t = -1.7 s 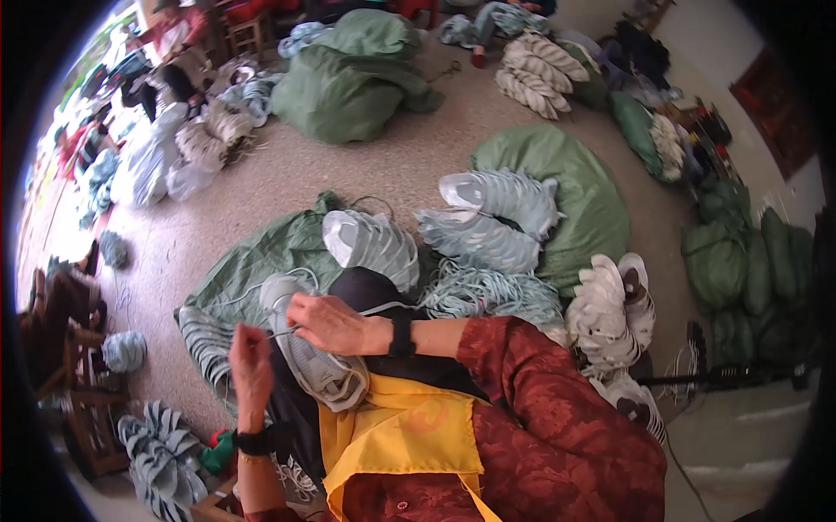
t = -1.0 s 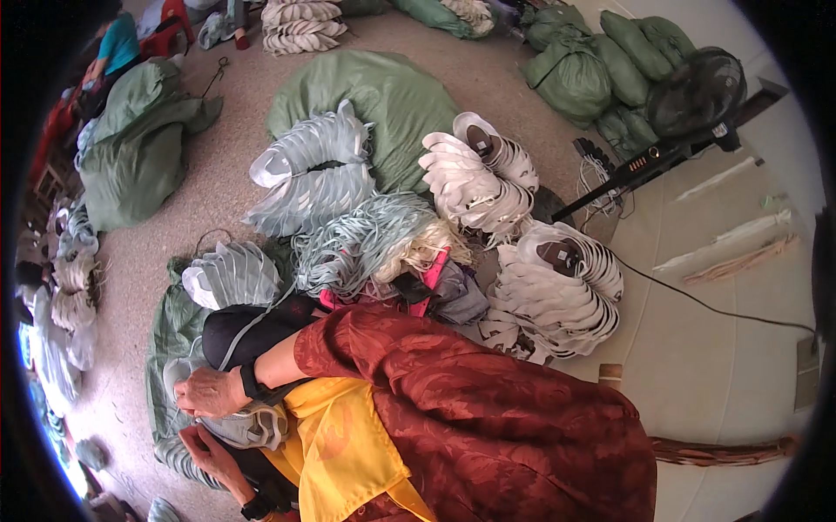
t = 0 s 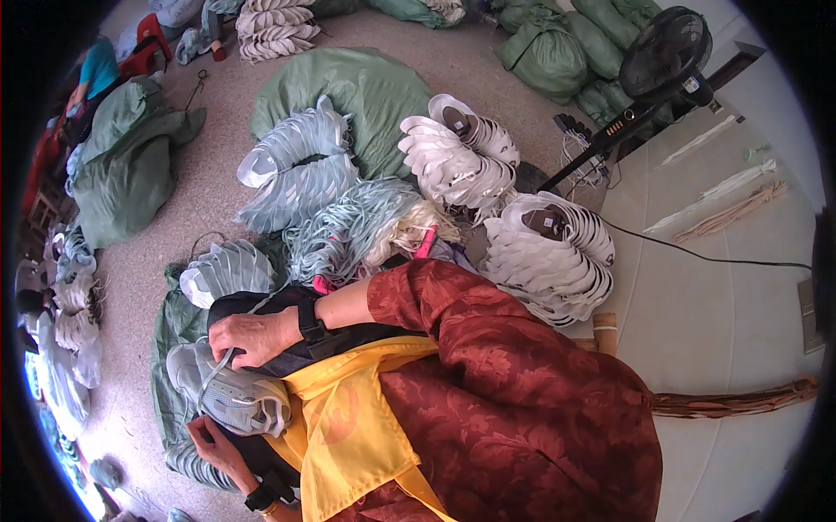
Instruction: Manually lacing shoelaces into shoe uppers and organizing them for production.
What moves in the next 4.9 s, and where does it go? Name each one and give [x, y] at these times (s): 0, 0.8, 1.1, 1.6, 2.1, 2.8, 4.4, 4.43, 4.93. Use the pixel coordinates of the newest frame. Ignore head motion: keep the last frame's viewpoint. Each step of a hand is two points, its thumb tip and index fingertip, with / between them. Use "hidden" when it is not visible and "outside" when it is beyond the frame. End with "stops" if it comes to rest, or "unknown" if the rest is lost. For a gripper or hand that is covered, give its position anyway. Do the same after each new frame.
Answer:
light blue flat shoelace: [209, 378] [213, 387] [212, 386] [213, 387] [213, 383] [211, 385] [208, 402] [209, 401] [214, 394]
left hand: [202, 418]/[204, 424] [212, 420]/[213, 425] [212, 420]/[213, 426] [216, 418]/[216, 426] [216, 415]/[215, 421] [213, 417]/[215, 424] [224, 482]/[234, 485] [228, 487]/[237, 489] [251, 463]/[239, 462]
right hand: [237, 370]/[222, 362] [242, 368]/[233, 362] [243, 367]/[233, 362] [240, 364]/[234, 360] [238, 357]/[233, 351] [235, 357]/[232, 353] [224, 356]/[213, 358] [222, 355]/[212, 358] [229, 344]/[216, 347]

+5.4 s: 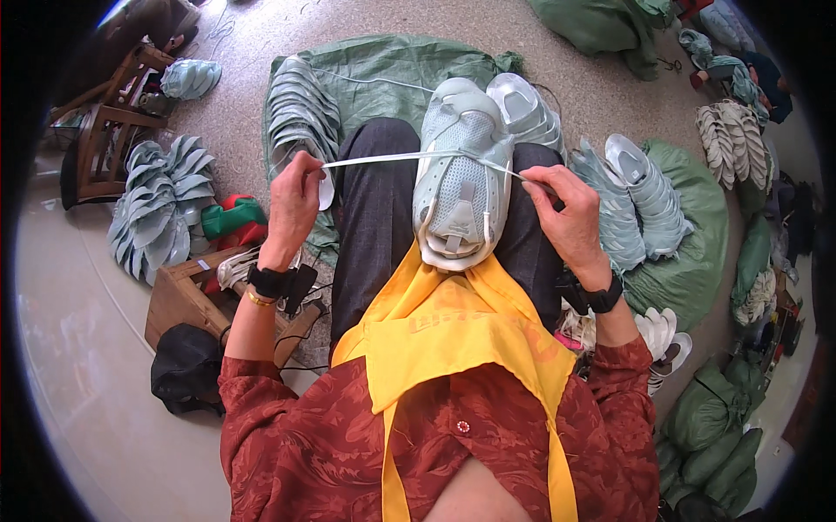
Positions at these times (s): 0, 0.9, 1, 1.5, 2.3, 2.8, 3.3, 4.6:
left hand: [316, 171]/[316, 166] [202, 155]/[200, 155] [182, 157]/[180, 158] [154, 173]/[153, 176] [119, 191]/[120, 194] [132, 199]/[132, 202] [115, 149]/[115, 151] [425, 162]/[417, 165]
right hand: [530, 184]/[530, 174] [594, 206]/[594, 200] [612, 216]/[612, 210] [669, 275]/[668, 268] [687, 295]/[686, 288] [681, 294]/[679, 293] [698, 227]/[694, 224] [509, 148]/[502, 139]

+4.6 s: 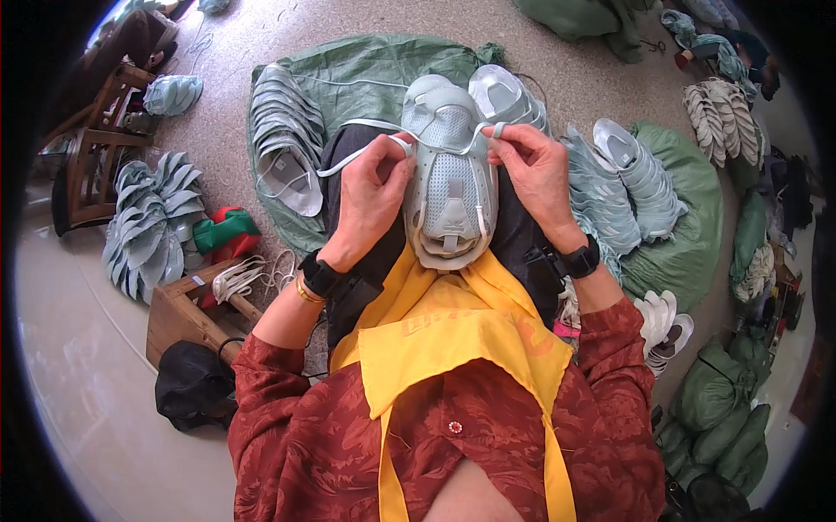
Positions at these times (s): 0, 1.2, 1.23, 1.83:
left hand: [409, 161]/[402, 165] [419, 141]/[413, 145] [419, 141]/[413, 145] [431, 147]/[428, 141]
right hand: [494, 141]/[486, 132] [480, 149]/[487, 149] stops

